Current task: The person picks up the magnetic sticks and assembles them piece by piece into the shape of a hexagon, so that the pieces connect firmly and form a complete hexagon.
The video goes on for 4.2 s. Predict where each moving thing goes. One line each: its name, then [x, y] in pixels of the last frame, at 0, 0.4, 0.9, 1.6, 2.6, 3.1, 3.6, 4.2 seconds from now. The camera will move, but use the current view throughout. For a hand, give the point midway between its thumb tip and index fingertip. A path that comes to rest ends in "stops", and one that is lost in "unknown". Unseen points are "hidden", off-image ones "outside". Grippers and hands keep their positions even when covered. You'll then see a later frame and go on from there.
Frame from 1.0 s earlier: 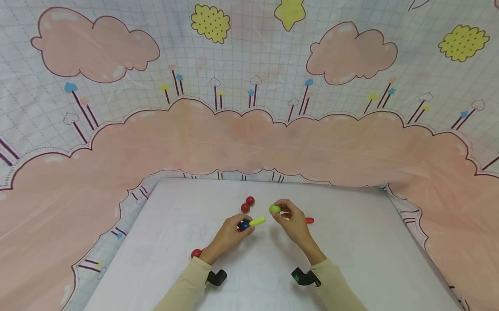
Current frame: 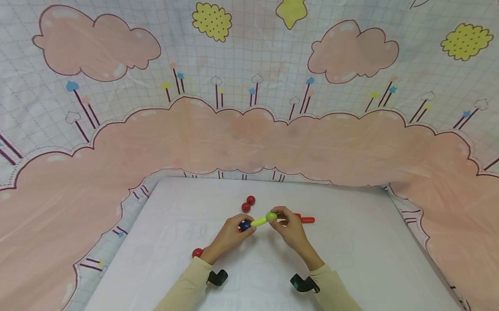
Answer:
green magnetic ball: [271, 217] [271, 220] [269, 223] [267, 224] stops
right hand: [265, 216] [264, 218] [265, 221] [286, 218] [288, 225] [284, 226] [283, 224] [280, 224]

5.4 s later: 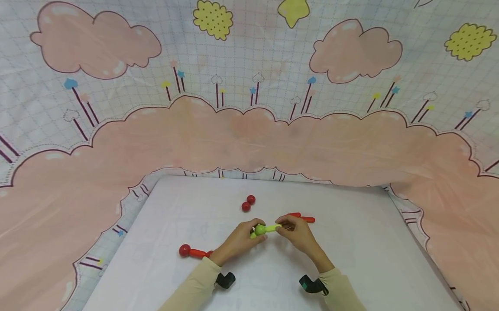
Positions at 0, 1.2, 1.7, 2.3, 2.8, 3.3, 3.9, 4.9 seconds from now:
chain of magnetic sticks and balls: [252, 235] [207, 257] stops
red magnetic stick: [308, 219] [308, 219] [308, 219] [308, 219] [308, 220] [306, 220] [302, 221] [296, 224]
right hand: [271, 226] [294, 216] [302, 216] [303, 219] [303, 222] [301, 221] [298, 221] [291, 225]

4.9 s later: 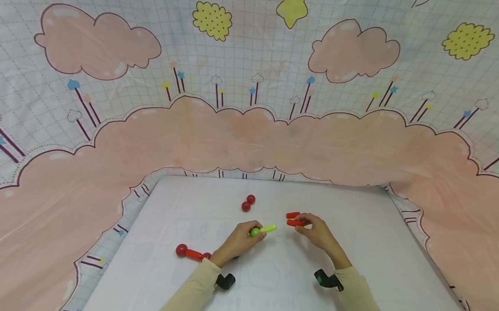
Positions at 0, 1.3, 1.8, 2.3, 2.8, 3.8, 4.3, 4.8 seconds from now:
chain of magnetic sticks and balls: [206, 257] [205, 257] [204, 257] [203, 258] [202, 258] [203, 257] [234, 251] [234, 251]
yellow-green magnetic stick: [268, 228] [267, 229] [267, 230] [265, 228] [264, 229] [263, 226] [263, 222] [263, 220]
red magnetic ball: [246, 206] [246, 206] [246, 206] [246, 206] [246, 211] [268, 205] [277, 209] [277, 212]
right hand: [291, 225] [278, 215] [254, 209] [242, 206] [241, 211] [262, 205] [272, 210] [272, 214]

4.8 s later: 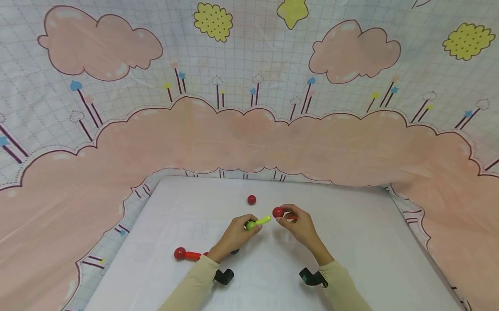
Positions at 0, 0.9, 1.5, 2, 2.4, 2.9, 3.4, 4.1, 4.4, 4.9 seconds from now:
green magnetic ball: [250, 225] [248, 227] [249, 227] [249, 227] [248, 228] [251, 228] [254, 229] [257, 233] stops
yellow-green magnetic stick: [264, 220] [261, 222] [262, 223] [262, 223] [262, 222] [264, 225] [268, 226] [270, 232] stops
red magnetic ball: [278, 213] [273, 217] [274, 217] [273, 217] [274, 217] [277, 220] [279, 222] [281, 229] stops
red magnetic stick: [296, 228] [296, 228] [294, 228] [296, 225] [294, 220] [289, 220] [292, 222] [293, 228] stops
left hand: [256, 226] [253, 227] [253, 228] [253, 227] [253, 227] [256, 229] [258, 230] [252, 232] [239, 230] [217, 240]
right hand: [273, 214] [289, 220] [292, 225] [292, 227] [289, 221] [285, 220] [288, 222] [289, 230] stops

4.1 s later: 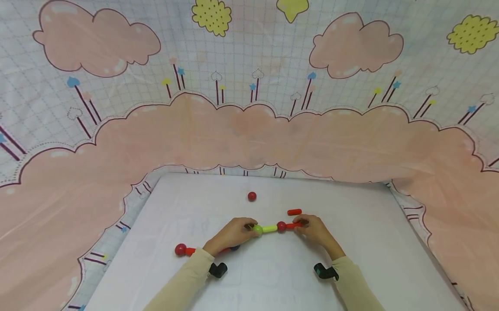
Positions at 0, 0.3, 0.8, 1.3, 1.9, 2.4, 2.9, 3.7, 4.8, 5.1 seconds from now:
chain of magnetic sticks and balls: [235, 247] [234, 244] [234, 244] [234, 243] [233, 232] [233, 227] [232, 221] [233, 217] stops
green magnetic ball: [257, 230] [257, 230] [257, 230] [257, 230] [257, 224] [256, 221] [256, 218] stops
yellow-green magnetic stick: [270, 229] [270, 230] [269, 228] [269, 228] [269, 224] [269, 221] stops
left hand: [252, 229] [239, 227] [217, 236] [218, 251] [215, 243] [217, 239] [219, 236] [218, 238] [225, 256] [229, 252]

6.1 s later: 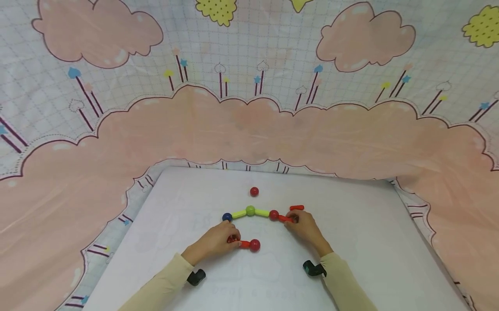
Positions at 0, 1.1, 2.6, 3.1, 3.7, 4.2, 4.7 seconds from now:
chain of magnetic sticks and balls: [227, 218] [219, 226] [230, 247] [230, 249] [229, 250] stops
green magnetic ball: [250, 211] [234, 207] hidden [228, 229] stops
yellow-green magnetic stick: [262, 213] [246, 207] [238, 214] hidden hidden hidden hidden
red magnetic ball: [274, 215] [257, 207] [250, 210] [254, 207] hidden hidden hidden
red magnetic stick: [285, 219] [268, 210] [262, 208] [264, 208] [261, 206] stops
left hand: [235, 243] [234, 251] [245, 216] [257, 209] [255, 209] stops
right hand: [281, 221] [264, 211] [262, 206] [261, 207] [263, 199] [256, 193] [248, 194]

